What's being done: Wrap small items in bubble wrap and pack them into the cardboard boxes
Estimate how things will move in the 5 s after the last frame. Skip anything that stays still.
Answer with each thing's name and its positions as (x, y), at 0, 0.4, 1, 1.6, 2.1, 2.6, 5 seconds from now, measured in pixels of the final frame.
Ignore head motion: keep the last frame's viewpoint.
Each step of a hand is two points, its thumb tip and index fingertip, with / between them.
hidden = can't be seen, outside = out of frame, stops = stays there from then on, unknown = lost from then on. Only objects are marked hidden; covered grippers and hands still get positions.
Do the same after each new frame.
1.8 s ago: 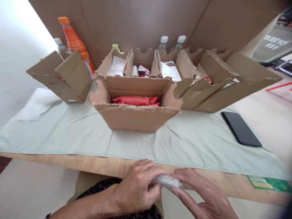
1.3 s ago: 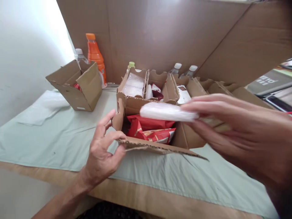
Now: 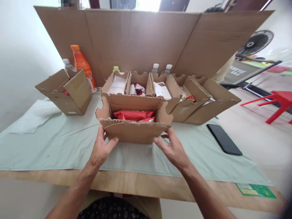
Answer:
cardboard box with red snack bags: (134, 120) (175, 145) (59, 129) (73, 118) (85, 106) (94, 94) (91, 94)
cardboard box with assorted snack packets: (66, 92) (66, 92) (66, 92) (66, 92) (66, 92) (66, 92) (136, 119)
left hand: (117, 134)/(110, 119) (141, 171)/(133, 153) (72, 160)/(47, 149) (92, 159)/(70, 144) (88, 129)/(64, 115) (96, 112)/(80, 97) (110, 133)/(107, 121)
right hand: (154, 135)/(156, 126) (191, 172)/(191, 173) (86, 119)/(92, 99) (98, 125)/(100, 115) (106, 127)/(102, 120) (106, 127)/(103, 121) (157, 127)/(152, 126)

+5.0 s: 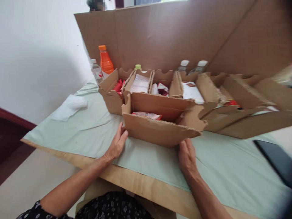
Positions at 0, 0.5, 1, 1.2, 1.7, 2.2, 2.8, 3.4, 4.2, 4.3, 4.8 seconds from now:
long bubble wrap strip: (77, 103) (77, 103) (73, 103) (99, 141) (149, 189) (146, 201) (161, 179) (146, 160) (132, 159) (119, 160) (111, 159)
left hand: (128, 132)/(125, 120) (89, 119)/(89, 114) (77, 108)/(77, 109) (90, 137)/(92, 135) (136, 173)/(147, 169) (119, 169)/(150, 177) (117, 168)/(116, 166) (102, 146)/(99, 143) (97, 132)/(99, 123) (98, 124)/(102, 115) (110, 166)/(116, 158)

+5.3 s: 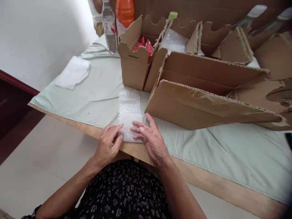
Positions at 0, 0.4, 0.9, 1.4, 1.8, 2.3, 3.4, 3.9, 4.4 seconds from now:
long bubble wrap strip: (130, 117) (129, 117) (127, 122) (127, 125) (127, 122) (123, 124) hidden (225, 89) (234, 96)
left hand: (121, 134)/(123, 125) (121, 134)/(123, 129) (121, 137)/(124, 130) (119, 141)/(124, 135) (120, 135)/(123, 126) (112, 131)/(111, 122) (168, 110)/(189, 74) (175, 103)/(191, 100) (175, 105)/(193, 98)
right hand: (139, 125)/(145, 112) (139, 142)/(133, 133) (141, 138)/(138, 131) (136, 139)/(132, 133) (135, 135)/(129, 130) (133, 132)/(128, 127) unknown

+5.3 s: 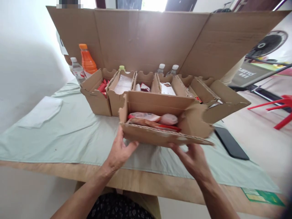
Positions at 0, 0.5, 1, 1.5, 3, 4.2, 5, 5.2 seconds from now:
cardboard box with red snack bags: (99, 93) (99, 93) (99, 93) (99, 93) (99, 93) (91, 91) (89, 94) (89, 94)
cardboard box with assorted snack packets: (161, 123) (107, 141) (69, 119) (61, 109) (66, 92) stops
cardboard box with bubble-wrapped items: (122, 88) (122, 88) (122, 88) (122, 88) (122, 88) (122, 88) (121, 92) (116, 92)
left hand: (137, 139)/(130, 122) (84, 157)/(83, 143) (47, 121)/(50, 112) (57, 134)/(57, 123) (72, 108)/(68, 99) (85, 110)/(79, 99) (115, 112)/(111, 100) (113, 115)/(106, 102)

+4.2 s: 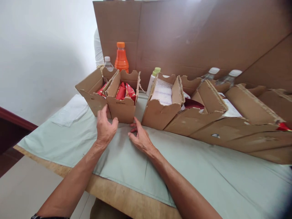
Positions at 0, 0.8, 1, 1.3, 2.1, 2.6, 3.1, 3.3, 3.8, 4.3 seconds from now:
cardboard box with bubble-wrapped items: (162, 102) (161, 103) (155, 103) (151, 104) stops
cardboard box with maroon packets: (196, 106) (196, 106) (196, 106) (196, 106) (189, 111) (187, 113) stops
cardboard box with white package: (233, 114) (233, 114) (233, 114) (233, 114) (233, 114) (233, 114) (223, 116) (213, 117) stops
cardboard box with red and yellow snacks: (274, 125) (274, 125) (274, 125) (274, 125) (274, 125) (274, 125) (274, 125) (274, 125) (281, 132) outside
left hand: (115, 119)/(109, 106) (149, 126)/(145, 110) (146, 128)/(139, 111) (144, 134)/(139, 116) (178, 118)/(178, 119) (195, 131)/(211, 115) (218, 124)/(224, 118) (214, 130)/(222, 116) (268, 137)/(287, 130) (243, 168)/outside
right hand: (129, 133)/(132, 117) (157, 134)/(162, 121) (155, 135)/(159, 120) (153, 138)/(157, 121) (185, 144)/(191, 129) (212, 149)/(213, 136) (217, 152)/(220, 136) (214, 153)/(217, 135) (265, 163)/(271, 148) outside

